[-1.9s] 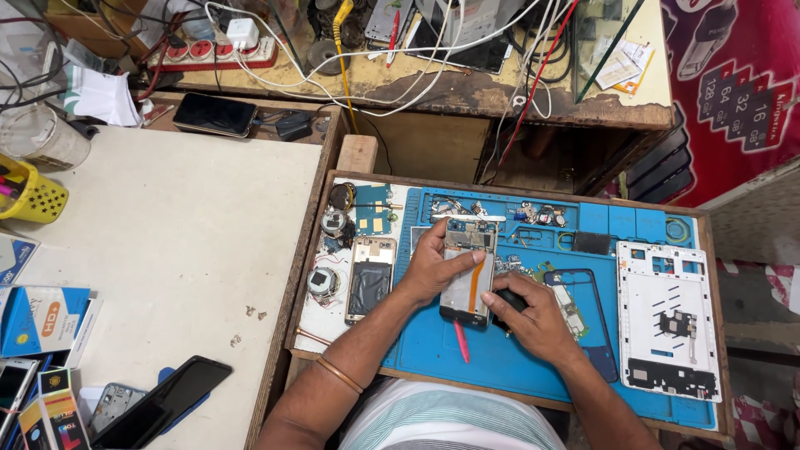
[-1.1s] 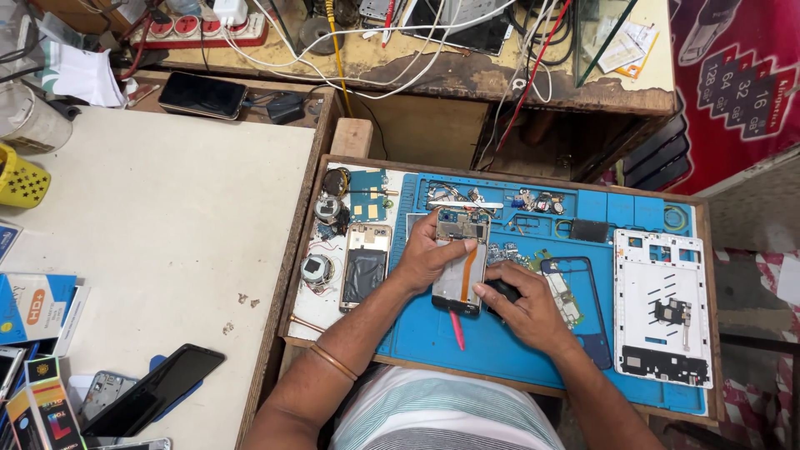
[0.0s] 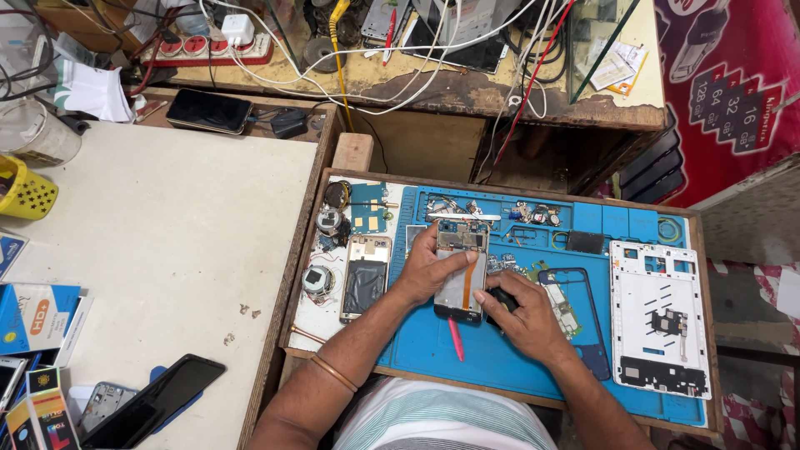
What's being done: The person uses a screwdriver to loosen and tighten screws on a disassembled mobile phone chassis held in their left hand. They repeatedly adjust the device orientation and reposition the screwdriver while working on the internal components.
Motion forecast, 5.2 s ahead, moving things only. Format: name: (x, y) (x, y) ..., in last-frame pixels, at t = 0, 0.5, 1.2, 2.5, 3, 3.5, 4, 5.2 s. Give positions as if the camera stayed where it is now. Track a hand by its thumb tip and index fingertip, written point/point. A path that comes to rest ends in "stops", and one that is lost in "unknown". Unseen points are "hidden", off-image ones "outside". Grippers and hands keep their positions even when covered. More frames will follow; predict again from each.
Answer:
open phone chassis with orange flex cable: (461, 271) (455, 260) (452, 261) (466, 237) (463, 236) (454, 245) (449, 251) (448, 254)
black and yellow screwdriver: (502, 297) (505, 298) (502, 300) (517, 287) (513, 290) (504, 295) stops
left hand: (472, 256)/(471, 237) (458, 242)/(453, 211) (462, 241)/(449, 207) (469, 266)/(432, 187) (477, 272)/(434, 186) (463, 243)/(447, 217) (457, 234)/(439, 205) (457, 234)/(439, 205)
right hand: (478, 296)/(478, 290) (481, 296)/(478, 293) (477, 298)/(477, 296) (497, 280)/(489, 284) (489, 286)/(484, 286) (481, 293)/(482, 291) (476, 297)/(476, 295) (477, 299)/(473, 298)

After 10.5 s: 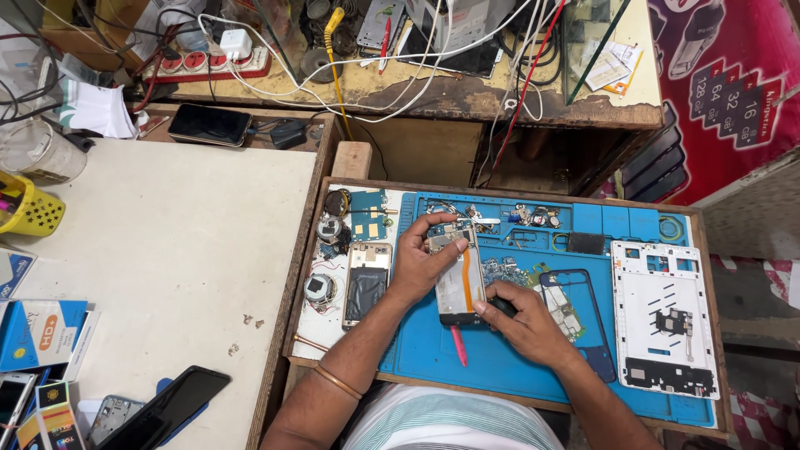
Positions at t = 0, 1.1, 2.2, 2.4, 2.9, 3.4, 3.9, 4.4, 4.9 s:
open phone chassis with orange flex cable: (458, 273) (458, 273) (483, 248) (482, 249) (483, 251) (482, 251) (466, 261) (453, 256) (456, 261)
black and yellow screwdriver: hidden hidden (522, 310) (522, 311) (520, 307) (518, 304) (516, 300) (522, 281) (566, 296)
left hand: (463, 244)/(456, 221) (461, 242)/(455, 222) (457, 241)/(467, 226) (457, 242)/(466, 227) (456, 243)/(467, 230) (454, 244)/(466, 231) (450, 236)/(456, 229) (443, 226)/(449, 226) (448, 232)/(455, 231)
right hand: (477, 306)/(477, 312) (478, 305)/(477, 311) (507, 281)/(504, 293) (506, 280)/(503, 292) (505, 282)/(501, 295) (504, 284)/(502, 296) (492, 296)/(487, 301) (511, 315)/(531, 232) (535, 288)/(519, 279)

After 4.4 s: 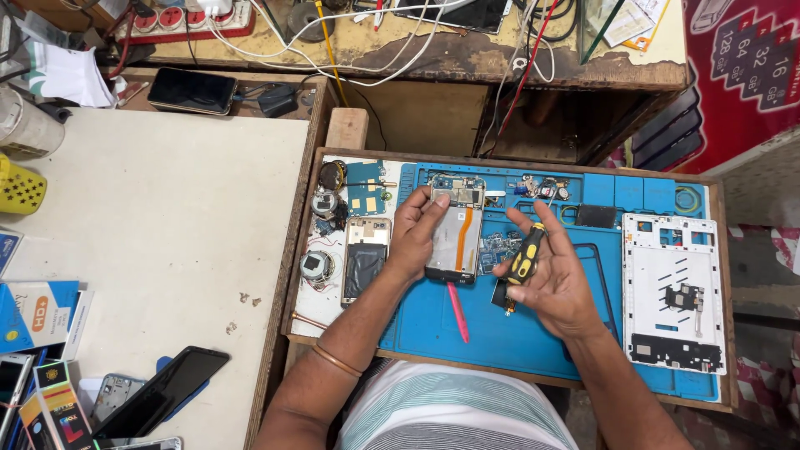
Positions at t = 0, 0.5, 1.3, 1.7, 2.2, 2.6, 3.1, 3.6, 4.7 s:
open phone chassis with orange flex cable: (455, 230) (457, 235) (447, 223) (445, 222) (445, 221) (444, 220) (445, 220) (445, 220) (470, 248)
black and yellow screwdriver: (526, 256) (571, 270) (553, 280) (532, 277) (559, 274) (546, 272) (548, 273) (564, 274) (545, 271)
left hand: (444, 199)/(451, 198) (450, 205)/(457, 204) (434, 193)/(442, 190) (431, 192)/(438, 188) (433, 192)/(439, 190) (433, 191)/(440, 188) (433, 191)/(440, 189) (433, 191)/(439, 188) (471, 227)/(476, 220)
right hand: (514, 290)/(537, 205) (539, 262)/(523, 253) (510, 271)/(510, 283) (496, 271)/(507, 255) (523, 269)/(522, 274) (512, 260)/(517, 251) (524, 266)/(509, 248) (530, 258)/(538, 258) (518, 267)/(528, 246)

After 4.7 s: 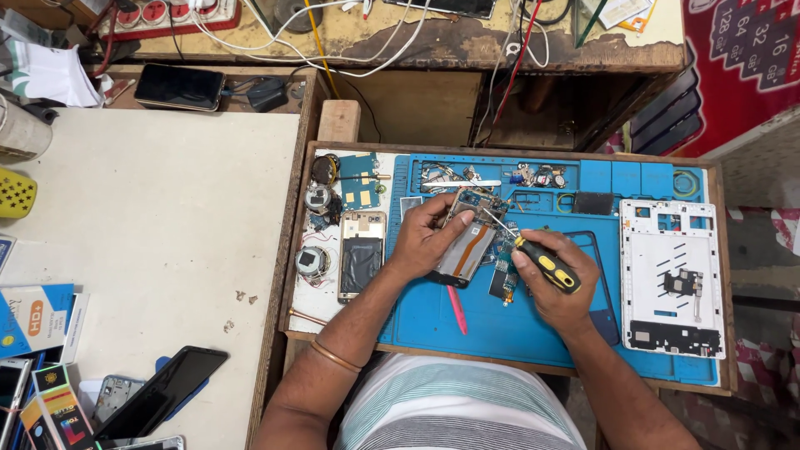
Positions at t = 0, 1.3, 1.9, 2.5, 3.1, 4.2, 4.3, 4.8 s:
black and yellow screwdriver: (542, 260) (543, 262) (528, 270) (522, 273) (526, 269) stops
right hand: (516, 257)/(525, 236) (516, 258)/(520, 236) (503, 264)/(514, 242) (496, 262)/(506, 241) (499, 262)/(510, 239) stops

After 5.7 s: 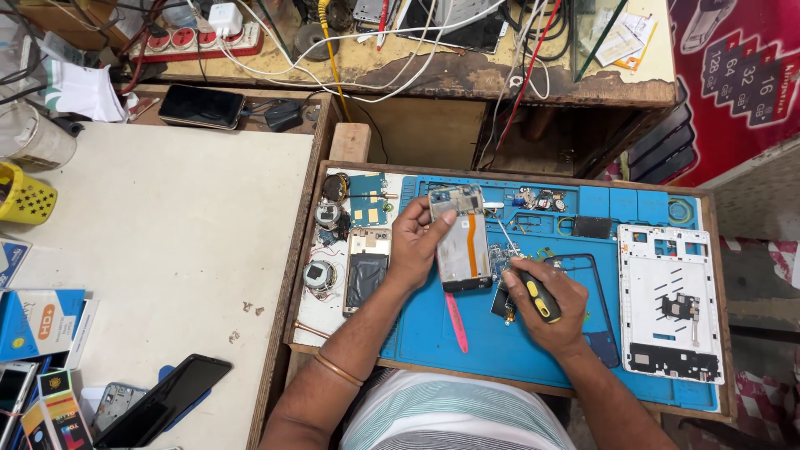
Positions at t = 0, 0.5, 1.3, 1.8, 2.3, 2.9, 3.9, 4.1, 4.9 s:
open phone chassis with orange flex cable: (460, 239) (470, 242) (477, 244) (481, 244) (473, 260) (448, 237) (452, 229) (456, 234) (464, 254)
black and yellow screwdriver: (534, 290) (529, 276) (529, 267) (534, 269) (528, 276) (539, 278) (534, 283) (534, 285) (512, 297)
left hand: (450, 214)/(449, 200) (456, 219)/(445, 191) (465, 224)/(455, 188) (468, 230)/(461, 189) (455, 247)/(485, 222) (418, 220)/(463, 205) (410, 214)/(461, 179) (407, 213)/(467, 182) (432, 207)/(500, 227)
right hand: (508, 278)/(516, 259) (503, 276)/(503, 253) (504, 270)/(498, 253) (505, 268)/(504, 256) (500, 277)/(494, 268) (516, 277)/(529, 245) (510, 275)/(523, 252) (510, 275)/(525, 253) (490, 291)/(498, 271)

